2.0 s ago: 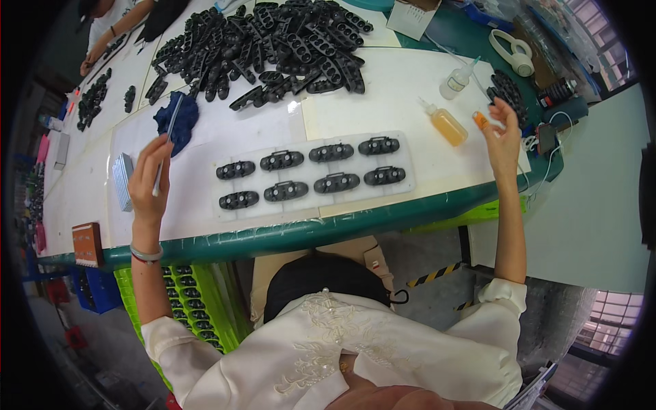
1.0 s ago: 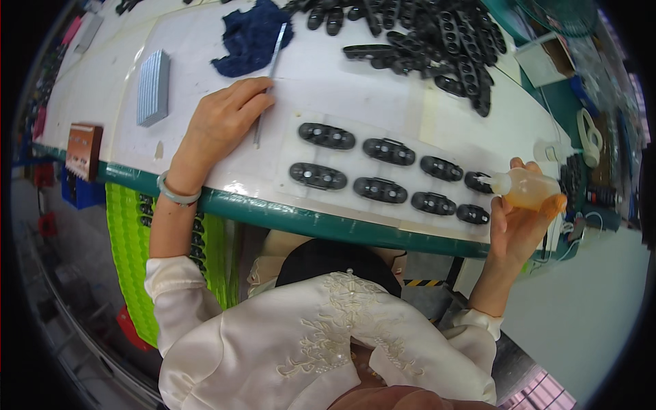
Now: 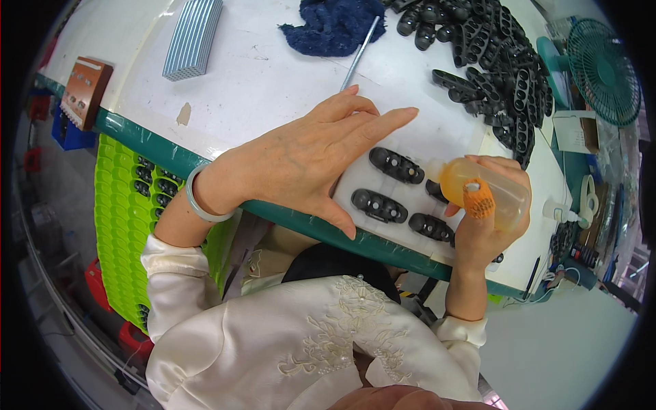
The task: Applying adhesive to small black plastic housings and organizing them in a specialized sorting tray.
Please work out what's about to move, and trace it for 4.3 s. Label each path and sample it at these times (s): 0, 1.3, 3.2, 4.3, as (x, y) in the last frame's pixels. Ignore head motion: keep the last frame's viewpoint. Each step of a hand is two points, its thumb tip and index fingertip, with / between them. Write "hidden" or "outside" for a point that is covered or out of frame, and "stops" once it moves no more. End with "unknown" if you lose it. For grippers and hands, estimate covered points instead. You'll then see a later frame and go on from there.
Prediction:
squeeze bottle of amber glue: (482, 193) (464, 189) (477, 224) (489, 239)
left hand: (350, 230)/(407, 111) (346, 102)/(357, 71) (332, 90)/(340, 77) (328, 85)/(335, 75)
right hand: (463, 182)/(482, 161) (467, 186)/(466, 158) (473, 244)/(481, 199) (488, 248)/(493, 216)

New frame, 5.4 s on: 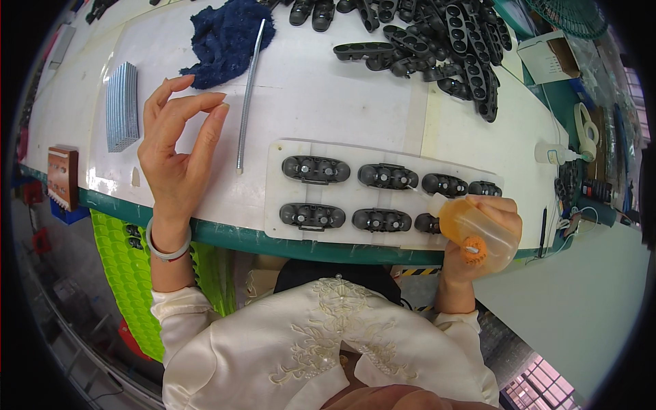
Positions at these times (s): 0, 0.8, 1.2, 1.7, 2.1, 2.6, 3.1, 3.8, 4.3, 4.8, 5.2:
squeeze bottle of amber glue: (476, 232) (473, 228) (491, 236) (491, 228) (497, 228) (507, 234) (501, 231) (511, 238) (517, 232) stops
left hand: (217, 112)/(217, 102) (213, 111)/(214, 99) (211, 108)/(211, 95) (200, 105)/(200, 91) (199, 101)/(198, 88) (195, 100)/(193, 88) unknown
right hand: (463, 227)/(478, 202) (464, 228)/(479, 201) (486, 225)/(494, 209) (486, 221)/(496, 205) (494, 218)/(503, 206) (504, 225)/(509, 213) (497, 221)/(507, 212) (510, 230)/(516, 217) (516, 224)/(521, 214) (521, 231)/(523, 211) (523, 227)/(524, 213)

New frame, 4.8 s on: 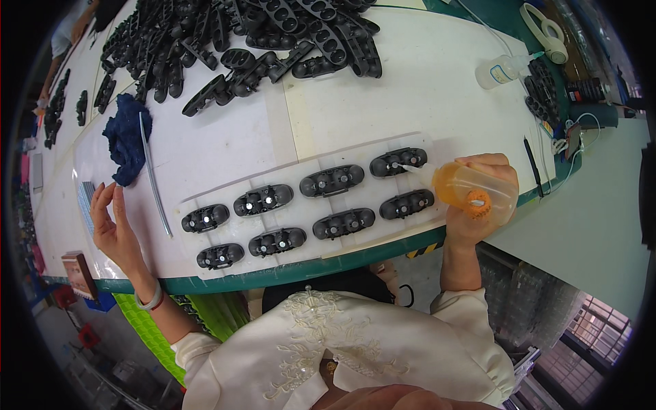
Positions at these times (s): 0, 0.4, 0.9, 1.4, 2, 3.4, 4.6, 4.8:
squeeze bottle of amber glue: (473, 192) (471, 191) (485, 190) (487, 187) (498, 245) (284, 288) (321, 283) (309, 283)
right hand: (465, 195)/(469, 163) (469, 188)/(471, 165) (484, 194)/(485, 164) (498, 200)/(486, 163) (502, 285)/(504, 231) (274, 289)/(276, 273) (304, 283)/(314, 265) (288, 294)/(308, 258)

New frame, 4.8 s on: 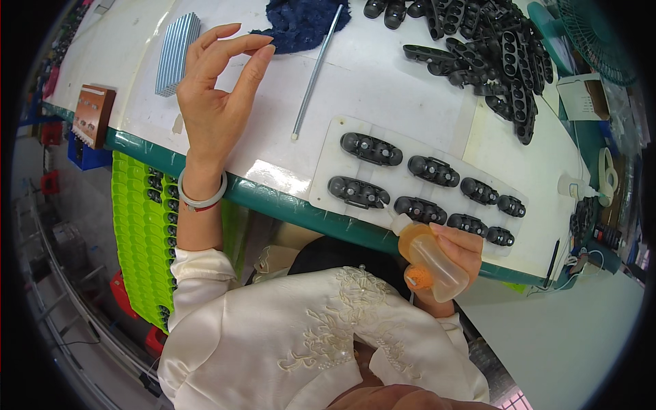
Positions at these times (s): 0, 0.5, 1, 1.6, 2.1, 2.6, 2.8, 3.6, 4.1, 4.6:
squeeze bottle of amber glue: (432, 260) (460, 273) (468, 269) (445, 261) (482, 281) (475, 274) (475, 275) (478, 272) (492, 277) (493, 277)
right hand: (403, 263)/(440, 239) (439, 265)/(473, 253) (453, 255)/(472, 250) (410, 264)/(454, 240) (463, 282)/(488, 261) (458, 265)/(480, 255) (461, 269)/(482, 256) (467, 259)/(484, 254) (483, 274)/(494, 259) (479, 263)/(500, 259)

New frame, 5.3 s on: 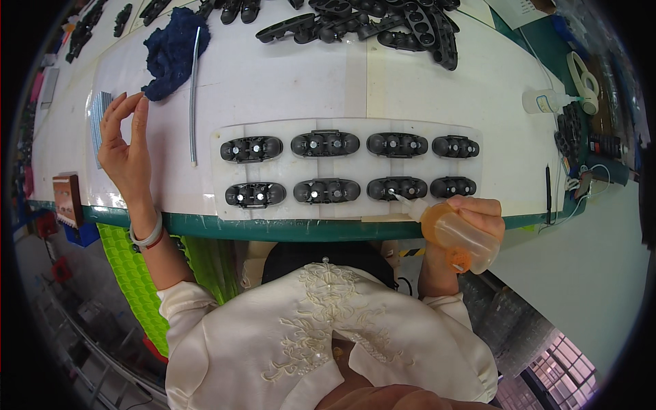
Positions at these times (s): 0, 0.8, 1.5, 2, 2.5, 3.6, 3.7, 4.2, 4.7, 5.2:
squeeze bottle of amber glue: (458, 236) (471, 240) (473, 239) (492, 239) (496, 238) (504, 235) (503, 236) (505, 235) (497, 241) (550, 221)
right hand: (432, 223)/(454, 214) (452, 226)/(471, 217) (458, 224)/(470, 215) (497, 256)/(499, 216) (498, 250)/(496, 215) (508, 250)/(504, 216) (508, 250)/(502, 216) (513, 246)/(506, 217) (497, 245)/(503, 224) (550, 238)/(557, 216)

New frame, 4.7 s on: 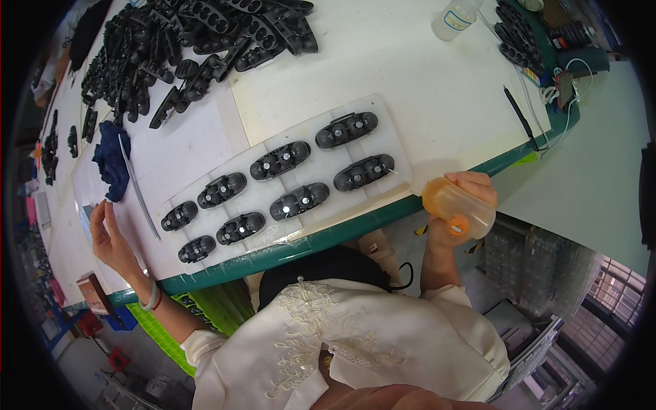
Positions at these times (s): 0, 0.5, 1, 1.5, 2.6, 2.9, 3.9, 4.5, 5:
squeeze bottle of amber glue: (457, 206) (527, 157) (520, 87) (493, 66) (491, 87) stops
black oval plastic housing: (221, 190) (221, 190) (221, 190) (227, 184) (161, 323) (176, 313) (242, 385) (239, 380) hidden
black oval plastic housing: (299, 201) (299, 201) (299, 201) (299, 201) (299, 201) (308, 180) (171, 302) hidden hidden
left hand: (107, 210)/(104, 203) (136, 224)/(120, 210) (212, 200)/(199, 170) (226, 195)/(218, 172) (169, 332)/(154, 316) (191, 324)/(174, 307) (246, 386)/(245, 391) (240, 375)/(240, 386) (190, 272)/(164, 257)
right hand: (455, 214)/(461, 183) (533, 175)/(536, 142) (521, 90)/(532, 70) (478, 73)/(488, 62) (361, 200)/(338, 163) (336, 186)/(309, 166) (180, 308)/(171, 303) (226, 327)/(214, 322) (296, 213)/(259, 188)

